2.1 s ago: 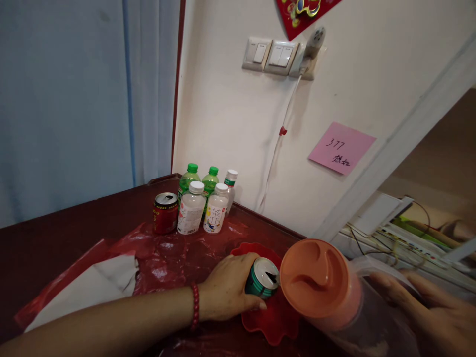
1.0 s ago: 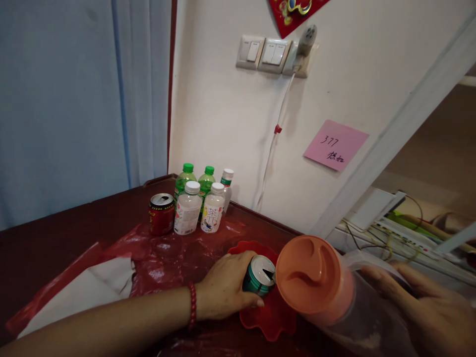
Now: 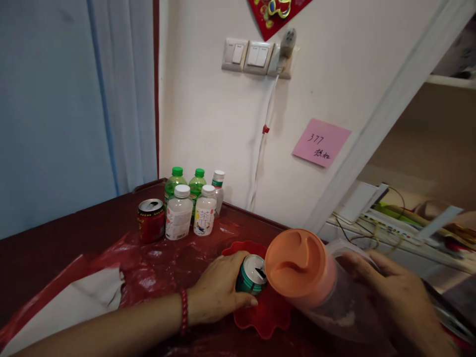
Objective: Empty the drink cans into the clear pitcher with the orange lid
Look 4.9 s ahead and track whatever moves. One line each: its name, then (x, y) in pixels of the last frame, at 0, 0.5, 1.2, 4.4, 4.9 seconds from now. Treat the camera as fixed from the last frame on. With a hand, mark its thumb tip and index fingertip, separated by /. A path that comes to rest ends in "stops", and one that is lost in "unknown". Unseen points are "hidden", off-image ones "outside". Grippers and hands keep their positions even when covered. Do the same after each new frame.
clear pitcher with orange lid: (326, 288) (316, 254) (312, 237) (358, 254) (358, 254)
green drink can: (251, 277) (254, 276) (259, 275) hidden (388, 315)
red can with black rim band: (151, 220) (151, 220) (151, 220) (151, 220) (182, 222)
left hand: (257, 308)/(256, 266) (253, 296)/(258, 269) (260, 292)/(262, 262) (173, 206)/(160, 180) unknown
right hand: (341, 255)/(349, 268) (369, 238)/(361, 257) (353, 246)/(344, 249) (451, 303)/(427, 288) (440, 252)/(422, 249)

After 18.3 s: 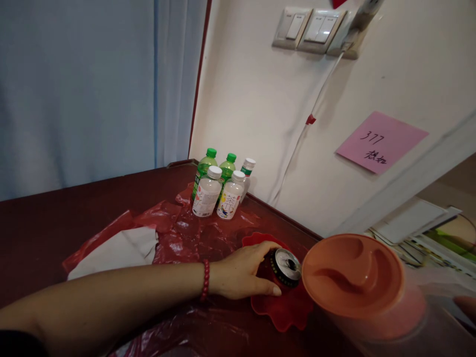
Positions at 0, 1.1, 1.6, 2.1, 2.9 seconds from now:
red can with black rim band: (278, 271) (278, 271) (278, 268) (282, 269) (285, 261)
left hand: (287, 303)/(288, 255) (283, 303)/(289, 256) (283, 298)/(291, 254) (284, 295)/(291, 252) (294, 279)/(290, 239)

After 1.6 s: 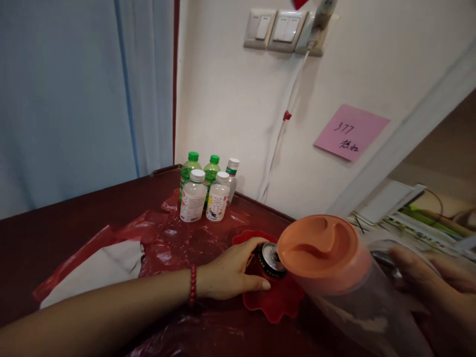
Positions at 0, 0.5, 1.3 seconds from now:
red can with black rim band: (266, 264) (271, 264) (272, 256)
left hand: (272, 292)/(277, 248) (274, 289)/(278, 246) (281, 272)/(276, 234)

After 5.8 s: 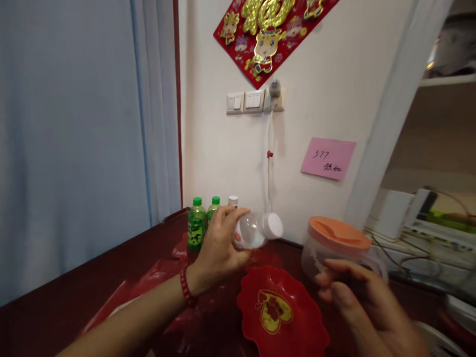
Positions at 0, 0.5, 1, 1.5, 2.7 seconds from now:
clear bottle with white and pink label: (248, 231) (264, 264) (262, 262) (262, 254) (275, 280)
white bottle cap: (273, 226) (301, 274) (299, 275) (324, 264) outside
left hand: (248, 244)/(250, 212) (259, 270)/(278, 248) (253, 268)/(277, 248) (264, 268)/(267, 235) (283, 297)/(276, 260)
right hand: (327, 288)/(322, 268) (299, 277)/(298, 272) (297, 279)/(291, 272) (318, 270)/(321, 251) outside/(250, 355)

